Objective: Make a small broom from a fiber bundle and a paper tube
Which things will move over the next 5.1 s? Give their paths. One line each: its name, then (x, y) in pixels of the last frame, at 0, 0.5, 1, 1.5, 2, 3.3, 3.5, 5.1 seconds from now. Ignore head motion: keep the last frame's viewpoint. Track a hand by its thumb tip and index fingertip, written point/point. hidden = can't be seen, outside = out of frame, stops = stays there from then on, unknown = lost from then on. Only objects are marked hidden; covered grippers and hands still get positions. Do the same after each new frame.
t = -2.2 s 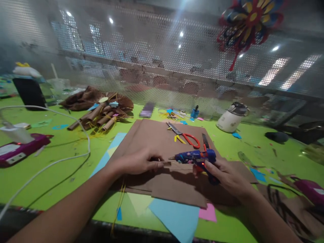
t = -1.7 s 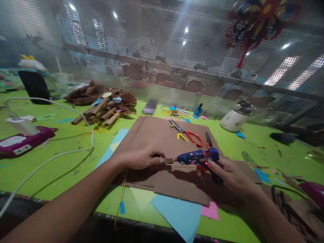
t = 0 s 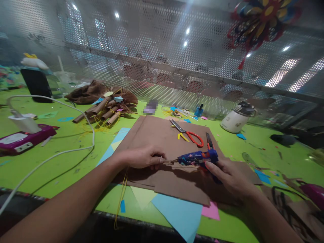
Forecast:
left hand: (169, 161)/(166, 168) (170, 163)/(166, 169) (168, 164)/(166, 169) (166, 169)/(168, 170) (165, 170)/(166, 170) (166, 167)/(166, 168) stops
right hand: (205, 163)/(203, 173) (202, 162)/(201, 175) (202, 162)/(200, 175) (206, 161)/(202, 172) (204, 163)/(206, 176) (207, 164)/(213, 177) (207, 163)/(210, 175) (206, 158)/(205, 172)

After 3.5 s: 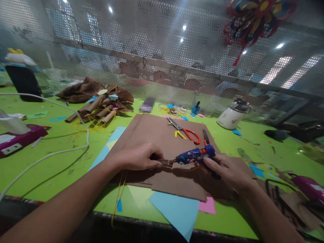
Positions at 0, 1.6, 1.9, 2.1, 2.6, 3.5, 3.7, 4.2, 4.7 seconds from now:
blue hot glue gun: (198, 155) (199, 152) (202, 150) (202, 149) (200, 150) (202, 151) stops
thin brown rolled tube: (166, 163) (166, 160) (166, 158) (166, 155) (168, 154) (170, 156) stops
left hand: (163, 166)/(164, 167) (164, 164)/(164, 165) (162, 161)/(164, 159) (163, 159)/(163, 157) (165, 155)/(163, 157) (167, 155)/(166, 161) (167, 156)/(166, 161) (166, 157)/(164, 161) (167, 157)/(163, 164)
right hand: (203, 160)/(206, 171) (202, 155)/(201, 169) (206, 152)/(204, 166) (206, 152)/(203, 166) (204, 154)/(201, 166) (205, 154)/(209, 170) stops

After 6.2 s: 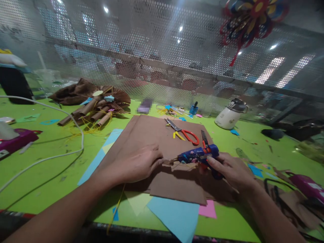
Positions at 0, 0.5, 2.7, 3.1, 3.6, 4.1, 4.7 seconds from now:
blue hot glue gun: (201, 155) (200, 157) (199, 151) (206, 149) (207, 148) (208, 140) (197, 130)
thin brown rolled tube: (167, 162) (167, 162) (168, 157) (168, 154) (167, 154) (167, 162) (175, 162)
left hand: (163, 161)/(160, 166) (164, 161)/(161, 165) (164, 158)/(162, 161) (163, 157)/(161, 159) (163, 157)/(161, 158) (166, 164)/(160, 167) (166, 160)/(167, 164)
right hand: (205, 158)/(202, 169) (204, 160)/(202, 172) (204, 157)/(203, 167) (208, 155)/(208, 167) (211, 152)/(210, 163) (209, 145)/(208, 139) (203, 137)/(199, 129)

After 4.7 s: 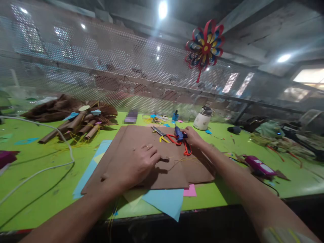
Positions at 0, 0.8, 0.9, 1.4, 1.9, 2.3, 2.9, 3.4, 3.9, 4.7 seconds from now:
thin brown rolled tube: (163, 159) (157, 167) (155, 169) (149, 176) (149, 178) (149, 177) (148, 178) (148, 177) hidden hidden
brown paper sheet: (165, 154) (165, 154) (165, 154) (165, 154) (165, 154) (165, 154) (156, 159) stops
yellow string: (179, 161) (174, 167) (170, 169) (168, 174) (175, 177) (192, 170) (192, 169) (198, 167) stops
left hand: (156, 159)/(156, 162) (153, 170)/(155, 171) (151, 171)/(152, 170) (148, 177)/(146, 178) (148, 178)/(145, 179) (147, 178)/(144, 180) (145, 179)/(143, 180) (144, 179)/(143, 181) (148, 177)/(145, 182) (147, 176)/(143, 182)
right hand: (185, 139)/(181, 133) (181, 163)/(178, 161) (175, 169)/(171, 160) (175, 173)/(173, 176) (188, 174)/(184, 168) (167, 190)/(164, 192) (170, 191)/(168, 193) (168, 177)/(168, 181) (166, 173)/(168, 179) (158, 174)/(155, 179)

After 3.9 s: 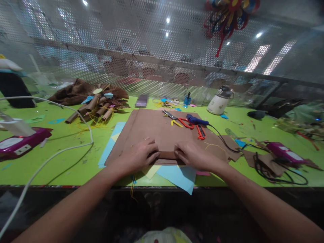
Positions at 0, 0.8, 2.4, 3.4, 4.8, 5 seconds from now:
brown paper sheet: (168, 136) (168, 136) (170, 137) (171, 135) (175, 134) (175, 133)
right hand: (177, 152)/(179, 157) (169, 153)/(166, 157) (174, 159)/(175, 160) (175, 155)/(165, 145) (200, 162)/(194, 156) (204, 164)/(196, 158)

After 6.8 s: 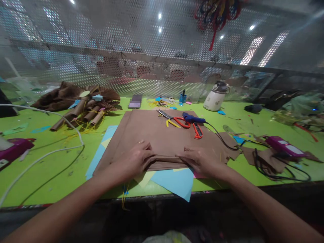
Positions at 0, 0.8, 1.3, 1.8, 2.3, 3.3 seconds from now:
left hand: (157, 159)/(158, 161) (157, 154)/(157, 158) (154, 152)/(156, 155) (157, 152)/(156, 154) (156, 148)/(157, 147) (157, 144)/(156, 149)
right hand: (183, 159)/(181, 163) (178, 160)/(177, 162) (177, 155)/(178, 162) (179, 155)/(176, 157) (178, 156)/(176, 158) (175, 150)/(175, 152)

